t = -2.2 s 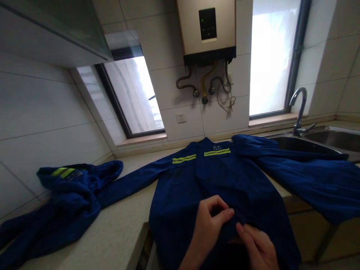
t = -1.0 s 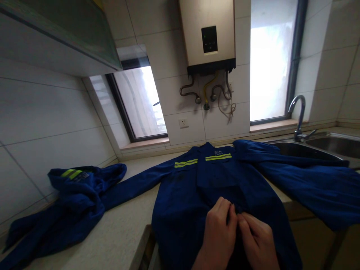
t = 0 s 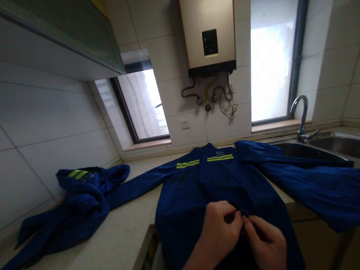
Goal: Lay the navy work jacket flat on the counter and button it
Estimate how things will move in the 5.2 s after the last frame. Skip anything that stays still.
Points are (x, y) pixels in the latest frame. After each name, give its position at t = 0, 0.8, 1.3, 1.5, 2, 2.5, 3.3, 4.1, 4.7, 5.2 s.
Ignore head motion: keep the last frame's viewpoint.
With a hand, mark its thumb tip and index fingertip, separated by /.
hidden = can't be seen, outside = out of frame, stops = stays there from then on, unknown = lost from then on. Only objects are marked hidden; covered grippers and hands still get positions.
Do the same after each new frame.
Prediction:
left hand: (237, 212)/(241, 227) (250, 213)/(259, 219) (232, 172)/(229, 190) (229, 219)/(233, 223) (224, 208)/(237, 209) (235, 189)/(227, 191) (247, 215)/(239, 225) (240, 221)/(233, 226) (240, 209)/(238, 215) (241, 220)/(237, 229)
right hand: (244, 220)/(244, 229) (241, 227)/(240, 246) (249, 224)/(245, 237) (247, 226)/(243, 239) (250, 230)/(253, 235) (241, 227)/(239, 247) (242, 226)/(248, 250) (241, 223)/(242, 248) (243, 218)/(240, 239) (243, 224)/(246, 247)

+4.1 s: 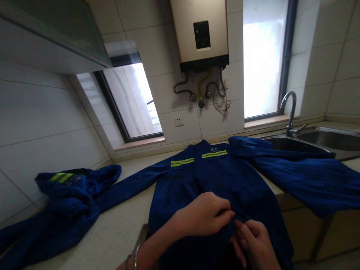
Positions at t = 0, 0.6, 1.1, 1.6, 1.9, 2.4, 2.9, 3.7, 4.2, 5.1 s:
left hand: (233, 216)/(226, 222) (233, 205)/(231, 211) (234, 216)/(230, 225) (233, 214)/(233, 221) (230, 206)/(228, 214) (225, 198)/(220, 205) (219, 207)/(224, 202) (228, 216)/(232, 211) (230, 202)/(227, 211) (230, 211)/(234, 220)
right hand: (233, 218)/(235, 242) (236, 214)/(233, 234) (236, 219)/(239, 241) (238, 218)/(242, 240) (240, 227)/(249, 242) (239, 208)/(232, 203) (239, 206)/(233, 201) (244, 215)/(236, 209) (244, 215)/(237, 213) (236, 217)/(237, 240)

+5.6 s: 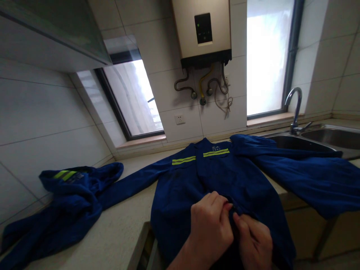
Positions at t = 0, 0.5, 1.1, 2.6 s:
left hand: (226, 206)/(231, 212) (225, 201)/(224, 214) (225, 201)/(225, 213) (223, 201)/(215, 214)
right hand: (237, 217)/(238, 239) (243, 222)/(234, 205) (238, 213)/(229, 205) (240, 211)/(235, 207)

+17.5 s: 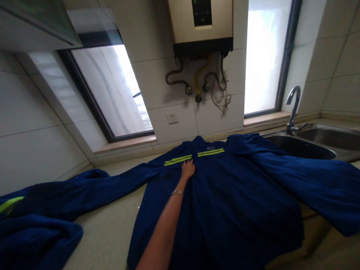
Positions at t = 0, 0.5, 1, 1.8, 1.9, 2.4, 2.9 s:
navy work jacket with yellow stripes: (207, 200) (207, 201) (205, 194) (200, 187) stops

